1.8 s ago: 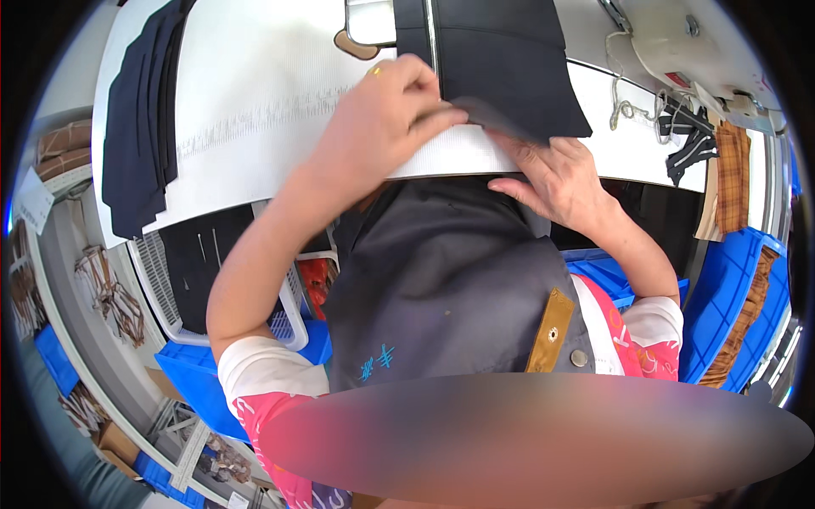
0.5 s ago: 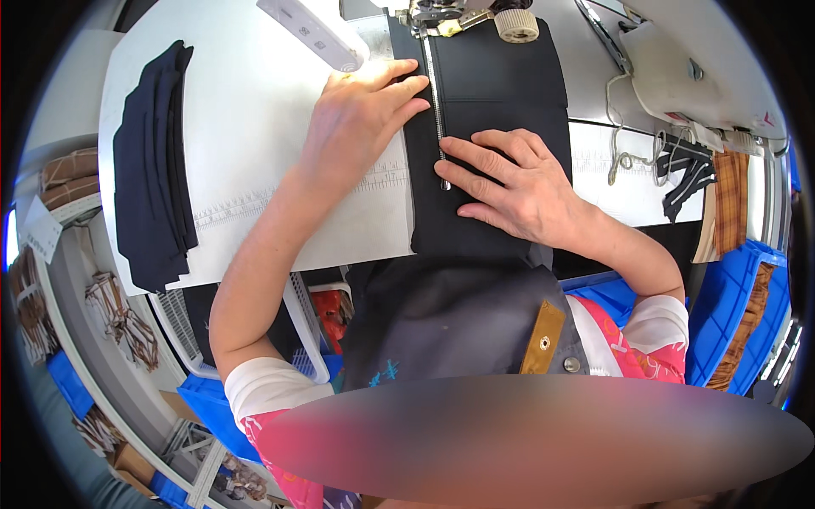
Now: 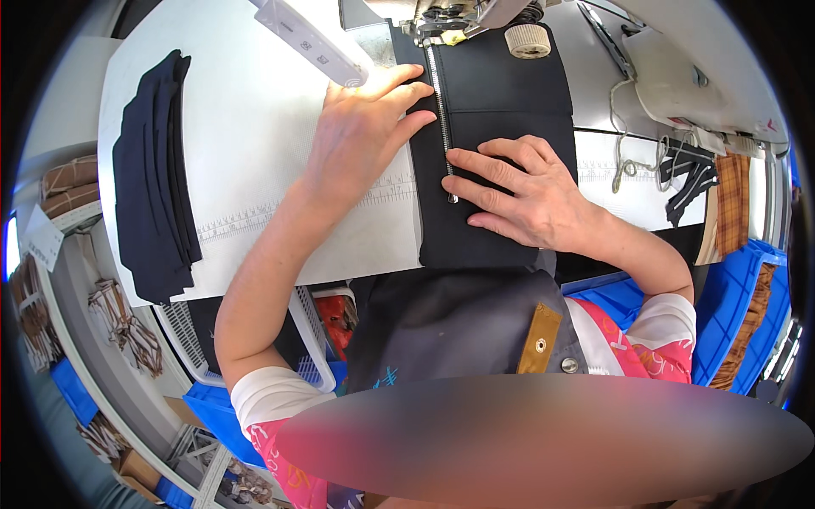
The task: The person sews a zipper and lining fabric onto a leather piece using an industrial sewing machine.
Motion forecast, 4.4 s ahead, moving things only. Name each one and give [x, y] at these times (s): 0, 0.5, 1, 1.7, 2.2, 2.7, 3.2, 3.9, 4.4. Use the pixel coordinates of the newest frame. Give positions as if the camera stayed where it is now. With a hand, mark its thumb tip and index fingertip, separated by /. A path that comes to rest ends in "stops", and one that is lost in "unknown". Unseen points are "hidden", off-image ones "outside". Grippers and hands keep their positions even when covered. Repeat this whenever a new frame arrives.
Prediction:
black panel with sewn zipper and plaid lining: [490, 134] [490, 123] [486, 100] [477, 84] [464, 74] [466, 56] [474, 54] [496, 74] [505, 115]
left hand: [426, 115]/[421, 89] [424, 111]/[424, 85] [420, 113]/[425, 81] [429, 133]/[427, 99] [424, 98]/[420, 70] [422, 86]/[424, 61] [422, 79]/[424, 56] [402, 79]/[421, 56] [434, 113]/[428, 69]
right hand: [478, 215]/[454, 181] [477, 200]/[451, 165] [472, 169]/[445, 131] [461, 118]/[438, 80] [483, 47]/[469, 52] [457, 82]/[445, 61] [457, 78]/[446, 56] [606, 28]/[619, 25] [611, 112]/[628, 106]

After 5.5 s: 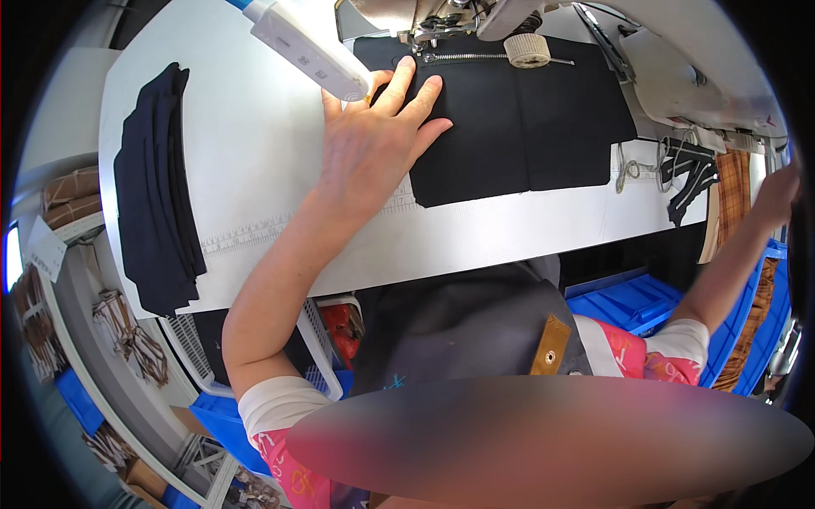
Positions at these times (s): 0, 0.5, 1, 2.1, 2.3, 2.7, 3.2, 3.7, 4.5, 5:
black panel with sewn zipper and plaid lining: [503, 117] [512, 100] [517, 100] [495, 102] [494, 108] [497, 102] [466, 261] [472, 256] [421, 231] [414, 217]
metal scissors: [606, 45] [606, 45] [606, 45] [606, 45] [606, 45] [580, 26] [545, 134] [551, 76] [612, 90] [612, 90]
left hand: [435, 124]/[429, 80] [433, 106]/[429, 69] [429, 106]/[424, 69] [423, 104]/[424, 68] [415, 111]/[417, 72] [408, 161]/[438, 115] [391, 306]/[415, 280] [396, 341]/[415, 294] [378, 202]/[376, 185] [357, 201]/[374, 181]

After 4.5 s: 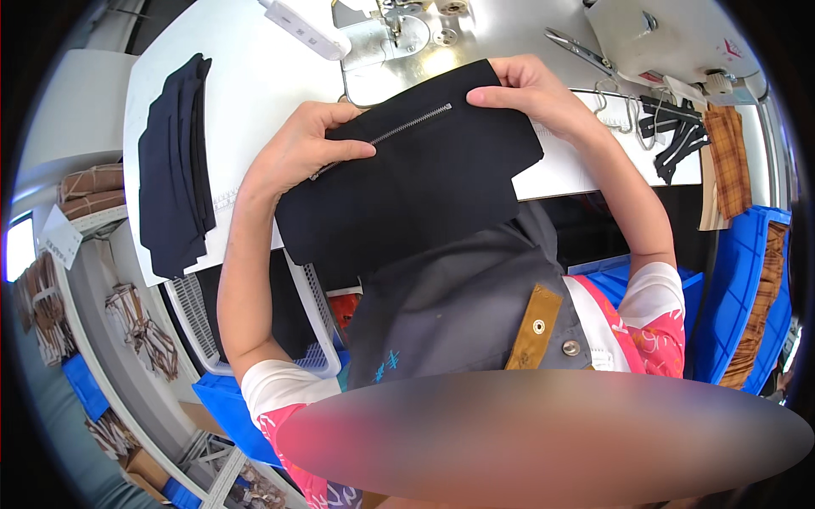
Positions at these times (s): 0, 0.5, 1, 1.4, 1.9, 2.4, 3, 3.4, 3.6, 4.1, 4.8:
black panel with sewn zipper and plaid lining: [407, 176] [400, 160] [400, 164] [311, 187] [265, 296] [244, 298] stops
black panel with slot: hidden hidden hidden hidden hidden [184, 155] [245, 135] [260, 145] stops
orange plaid lining piece: hidden hidden hidden hidden hidden hidden [727, 146] [731, 129] [520, 115] [455, 135] [453, 140]
left hand: [369, 149]/[370, 139] [349, 144]/[362, 124] [374, 202]/[383, 194] [224, 293]/[220, 274] [245, 294]/[237, 292] [177, 136]/[176, 137] [273, 130]/[265, 111] [387, 138]/[398, 110] [434, 156]/[457, 122] [388, 182]/[392, 170] [392, 188]/[399, 172]
right hand: [473, 91]/[458, 85] [477, 126]/[462, 103] [510, 170]/[510, 165] [513, 132]/[504, 103] [515, 107]/[507, 79] [523, 119]/[518, 100] [716, 150]/[720, 147] [717, 139]/[716, 127] [536, 146]/[532, 125] [527, 190]/[522, 156] [501, 151]/[482, 107]

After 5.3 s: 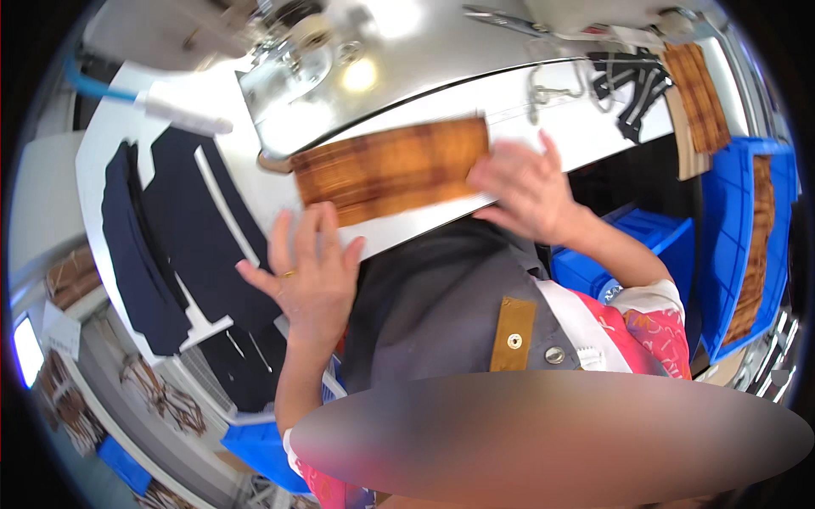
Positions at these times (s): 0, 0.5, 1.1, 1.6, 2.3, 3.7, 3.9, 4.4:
orange plaid lining piece: [392, 168] [365, 192] [367, 177] [400, 152] [402, 152] [394, 145] [390, 140] [398, 150]
black zipper with metal teeth: hidden hidden [631, 71] [375, 189] [368, 166] [366, 162] [363, 158] [370, 161]
left hand: [355, 239]/[327, 211] [324, 176]/[309, 137] [330, 167]/[317, 127] [346, 153]/[337, 110] [323, 139]/[327, 117] [335, 134]/[327, 106] [354, 158]/[324, 104] [362, 171]/[327, 118]
right hand: [481, 210]/[469, 177] [644, 90]/[640, 74] [681, 70]/[678, 59] [381, 149]/[360, 144] [377, 126]/[354, 115] [417, 224]/[405, 220] [414, 222]/[397, 212] [375, 142]/[350, 110]

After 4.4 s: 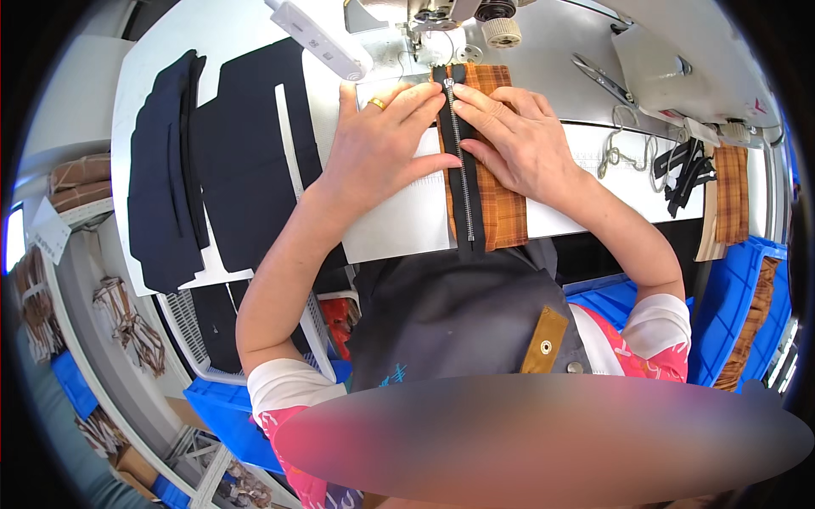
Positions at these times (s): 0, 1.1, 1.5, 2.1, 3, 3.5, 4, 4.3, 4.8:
black panel with slot: [255, 155] [391, 170] [384, 140] [403, 155] [406, 163] [406, 163] [406, 161] stops
orange plaid lining piece: [489, 159] [549, 173] [525, 173] [504, 168] stops
black zipper with metal teeth: [460, 159] [529, 169] [500, 171] [459, 166] [466, 154] [464, 153] stops
left hand: [447, 165]/[436, 103] [411, 262]/[432, 238] [423, 250]/[428, 208] [437, 270]/[450, 230] [444, 272]/[456, 240] [441, 278]/[457, 242] [439, 283]/[455, 245] [444, 222]/[442, 174] [441, 105]/[443, 79]
right hand: [468, 143]/[461, 106] [542, 152]/[543, 119] [509, 153]/[508, 118] [472, 128]/[458, 93] [488, 132]/[471, 99] [490, 135]/[478, 98] [486, 127]/[468, 92] [484, 124]/[477, 99] [483, 130]/[474, 99]

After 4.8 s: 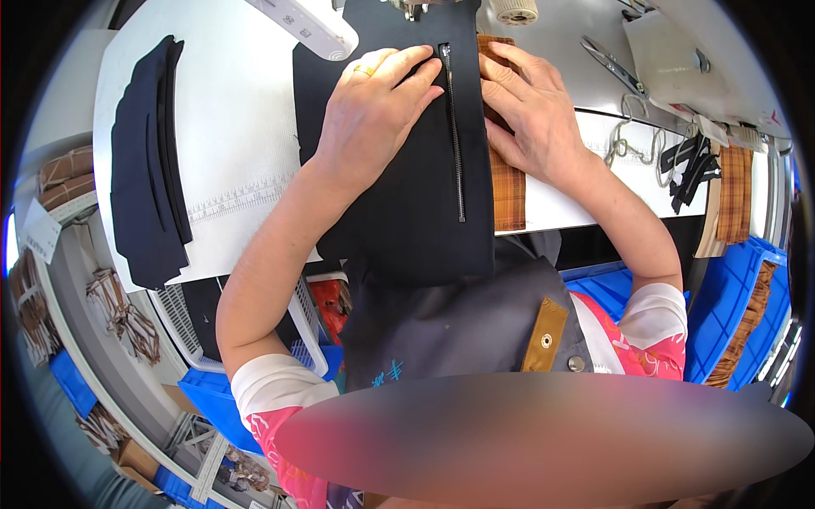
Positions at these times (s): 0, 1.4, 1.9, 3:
left hand: [434, 88]/[436, 59] [441, 103]/[445, 69] stops
right hand: [480, 114]/[471, 81] [477, 117]/[465, 79] [476, 117]/[463, 78] [496, 89]/[488, 52]

